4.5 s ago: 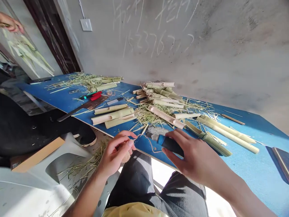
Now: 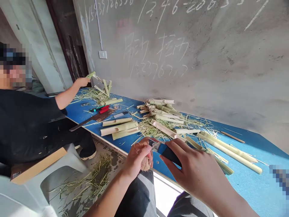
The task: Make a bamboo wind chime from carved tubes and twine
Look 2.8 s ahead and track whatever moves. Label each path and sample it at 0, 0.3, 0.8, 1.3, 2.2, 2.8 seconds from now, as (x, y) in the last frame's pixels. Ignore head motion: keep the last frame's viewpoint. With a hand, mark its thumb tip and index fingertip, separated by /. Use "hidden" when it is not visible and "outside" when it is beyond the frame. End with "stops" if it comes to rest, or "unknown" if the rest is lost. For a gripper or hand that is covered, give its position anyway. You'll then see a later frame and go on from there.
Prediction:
ball of jute twine: (145, 163) (143, 162) (142, 156) hidden hidden (152, 156)
blue and black utility knife: (166, 151) (158, 151) (162, 149) (160, 148) (245, 120) (241, 144)
left hand: (152, 145)/(149, 160) (148, 147)/(150, 162) (145, 138)/(144, 151) (151, 146)/(152, 156) (174, 174)/(169, 185) (158, 144)/(156, 147)
right hand: (164, 154)/(168, 151) (155, 154)/(161, 155) (160, 152)/(166, 152) (162, 150)/(169, 153) (229, 124)/(233, 133) (239, 139)/(244, 145)

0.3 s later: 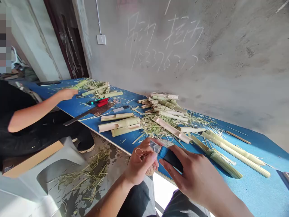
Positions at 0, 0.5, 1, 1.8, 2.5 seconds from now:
ball of jute twine: (149, 169) (147, 160) hidden hidden (159, 161)
blue and black utility knife: (167, 156) (170, 153) (169, 151) (273, 124) (251, 147)
cut length of twine: hidden hidden hidden (187, 175) (186, 168)
left hand: (156, 152)/(156, 168) (151, 140)/(148, 154) (157, 148)/(158, 159) (186, 183)/(178, 194) (165, 147)/(161, 149)
right hand: (164, 160)/(169, 160) (168, 156)/(175, 156) (171, 155)/(178, 157) (251, 128)/(253, 138) (250, 142)/(255, 148)

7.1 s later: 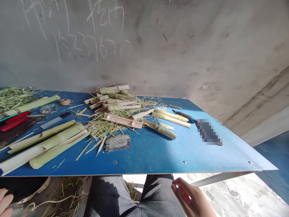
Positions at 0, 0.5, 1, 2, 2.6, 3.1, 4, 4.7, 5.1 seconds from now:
right hand: (170, 189)/(173, 195) (163, 162)/(161, 157) (156, 136)/(156, 134) (150, 161)/(144, 158) (130, 180)/(123, 181) (127, 175)/(125, 183) (121, 185)/(122, 183) (126, 174)/(126, 180) (135, 166)/(135, 168)

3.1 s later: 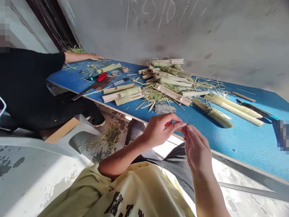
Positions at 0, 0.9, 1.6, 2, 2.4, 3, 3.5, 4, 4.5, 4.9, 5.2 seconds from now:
thin dark wire: hidden hidden hidden hidden (204, 123) (193, 124) (191, 124) (190, 127) (189, 127) hidden hidden
left hand: (183, 123)/(181, 125) (184, 127)/(180, 130) (180, 125)/(179, 129) (178, 132)/(179, 137) (179, 128)/(179, 131) (184, 124)/(185, 125) (183, 125)/(184, 126) (182, 127)/(183, 129) (181, 127)/(181, 129) (179, 125)/(181, 123) (179, 126)/(179, 128)
right hand: (187, 126)/(179, 132) (184, 128)/(178, 131) (185, 125)/(177, 132) (196, 123)/(189, 127) (209, 126)/(195, 131) (198, 130)/(187, 134) (197, 130)/(186, 134) (196, 128)/(185, 135) (194, 129)/(185, 138) (189, 130)/(179, 137) (181, 131)/(174, 137)

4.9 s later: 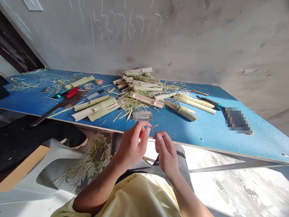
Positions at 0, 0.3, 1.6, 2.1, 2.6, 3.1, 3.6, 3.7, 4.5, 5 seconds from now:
cut length of twine: (148, 159) (148, 159) (147, 155) (139, 150) (130, 136) (113, 131) (118, 128) (122, 131) (136, 140) (147, 139)
carved green bamboo tube: (103, 112) (103, 112) (103, 112) (103, 112) (103, 112) (103, 112) (103, 112) (103, 111) (122, 115) (134, 115)
left hand: (149, 130)/(151, 128) (150, 131)/(151, 133) (143, 138)/(145, 142) (138, 142)/(139, 146) (127, 139)/(130, 128) (77, 111)/(77, 108) (97, 117)/(96, 111) (95, 117)/(95, 112) (146, 106)/(145, 100) (161, 112)/(165, 113)
right hand: (158, 133)/(154, 142) (153, 135)/(150, 142) (148, 148)/(143, 149) (140, 148)/(140, 155) (132, 137)/(138, 143) (133, 117)/(133, 123) (142, 110)/(139, 108) (143, 109)/(140, 107) (152, 95)/(154, 98) (166, 97)/(166, 101)

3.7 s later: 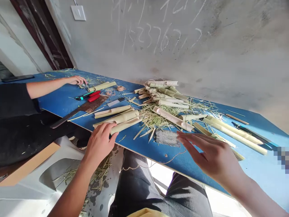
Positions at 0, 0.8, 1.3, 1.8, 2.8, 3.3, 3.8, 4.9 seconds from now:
cut length of twine: (151, 165) (178, 193) (198, 200) (222, 208) outside outside outside (209, 213)
carved green bamboo tube: (124, 126) (156, 145) (172, 149) (185, 150) (203, 177) (190, 156) (177, 139) (159, 135)
thin dark wire: hidden hidden hidden (239, 151) (254, 195) (237, 178) (236, 176) (231, 165)
left hand: (116, 132)/(116, 126) (194, 143)/(194, 135) (218, 158)/(221, 159) (205, 160)/(205, 135) (240, 208)/(223, 162) (214, 161)/(205, 141) (161, 119)/(162, 119) (172, 133)/(161, 128)
right hand: (184, 142)/(178, 137) (209, 132)/(201, 131) (231, 138)/(218, 138) (257, 170)/(234, 160) outside/(257, 213) (286, 215)/(243, 196) (265, 205)/(240, 192) (243, 182)/(227, 174)

